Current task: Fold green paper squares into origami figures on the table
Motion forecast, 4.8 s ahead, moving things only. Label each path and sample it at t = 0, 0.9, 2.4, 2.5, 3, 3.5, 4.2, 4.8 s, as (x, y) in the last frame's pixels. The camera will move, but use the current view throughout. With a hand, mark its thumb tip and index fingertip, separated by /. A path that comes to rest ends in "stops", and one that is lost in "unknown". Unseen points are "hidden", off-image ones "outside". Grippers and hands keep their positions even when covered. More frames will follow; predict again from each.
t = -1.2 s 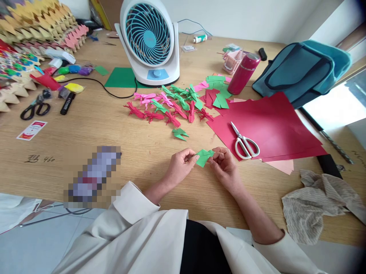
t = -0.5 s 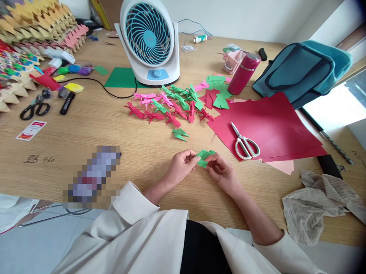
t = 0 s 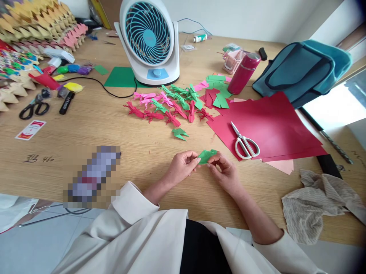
left hand: (202, 159)/(200, 163) (202, 164)/(200, 168) (206, 164)/(200, 170) (206, 165)/(200, 171) (203, 165)/(198, 168) stops

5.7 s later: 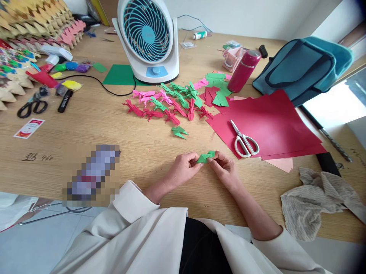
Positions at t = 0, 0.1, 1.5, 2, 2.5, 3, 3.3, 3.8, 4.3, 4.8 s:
green folded origami paper: (205, 157) (205, 157) (210, 154) (210, 154) (203, 157) (201, 156) (200, 157) (199, 155) stops
left hand: (203, 164)/(193, 167) (203, 164)/(194, 167) (202, 161)/(199, 165) (205, 163)/(203, 162) (204, 160)/(201, 162) (202, 160)/(194, 163) (202, 161)/(194, 164) (201, 158)/(194, 161) stops
right hand: (208, 159)/(212, 165) (210, 157)/(212, 166) (207, 159)/(206, 160) (204, 163)/(204, 164) (202, 167)/(205, 170) (202, 163)/(206, 167) (202, 164)/(207, 168) (202, 165)/(205, 169) stops

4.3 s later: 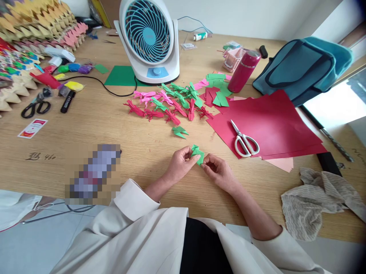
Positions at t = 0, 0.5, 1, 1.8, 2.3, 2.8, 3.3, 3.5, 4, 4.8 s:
left hand: (201, 157)/(193, 160) (200, 155)/(192, 159) (200, 155)/(193, 159) (202, 158)/(194, 162) (202, 157)/(195, 161) (203, 161)/(202, 162) (204, 161)/(202, 162) (205, 161)/(200, 163) (205, 161)/(199, 163) (203, 157)/(195, 162)

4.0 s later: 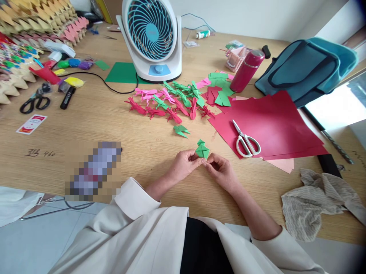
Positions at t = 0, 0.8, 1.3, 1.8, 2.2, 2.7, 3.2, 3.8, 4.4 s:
green folded origami paper: (202, 150) (203, 150) (209, 157) (210, 157) (207, 155) (206, 155) (206, 156) (205, 159) (204, 166)
left hand: (207, 160)/(200, 163) (204, 156)/(196, 161) (207, 163)/(198, 167) (204, 162)/(197, 167) (204, 159)/(196, 164) (203, 157)/(196, 162) (200, 160)/(202, 144) (198, 161)/(209, 151) (203, 159)/(204, 159)
right hand: (202, 164)/(209, 169) (203, 164)/(208, 168) (206, 161)/(209, 163) (206, 161)/(210, 164) (208, 160)/(208, 160) (209, 158)/(206, 158) (211, 155)/(211, 154) (211, 155)/(210, 156) (210, 157)/(207, 159)

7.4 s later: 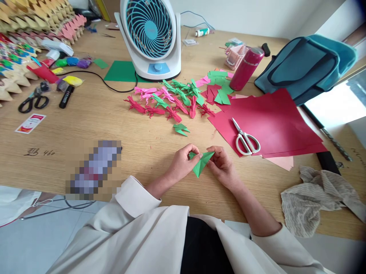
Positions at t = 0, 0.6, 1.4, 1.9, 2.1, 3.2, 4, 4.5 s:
left hand: (201, 155)/(198, 156) (201, 157)/(199, 156) (198, 160)/(203, 157) (196, 163)/(205, 156) (196, 163)/(205, 156) (200, 163)/(205, 157) (201, 160)/(203, 161) (200, 159)/(208, 158)
right hand: (207, 162)/(207, 153) (206, 162)/(205, 162) (206, 165)/(203, 163) (206, 166)/(199, 164) (206, 167)/(199, 165) (208, 160)/(207, 160) (212, 154)/(210, 157) (209, 158)/(207, 160)

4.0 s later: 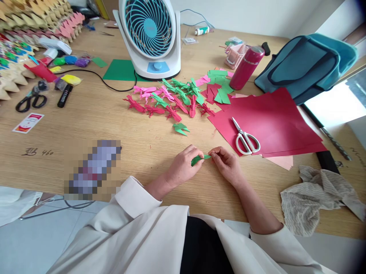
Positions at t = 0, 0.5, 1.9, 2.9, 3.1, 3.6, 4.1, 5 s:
left hand: (201, 160)/(203, 161) (200, 158)/(208, 157) (201, 159)/(204, 151) (199, 158)/(207, 156) (199, 159)/(208, 156) (201, 160)/(210, 157) (202, 161)/(211, 157) (201, 159)/(209, 154)
right hand: (212, 154)/(210, 157) (209, 158)/(207, 160) (213, 155)/(212, 158) (209, 161)/(207, 161) stops

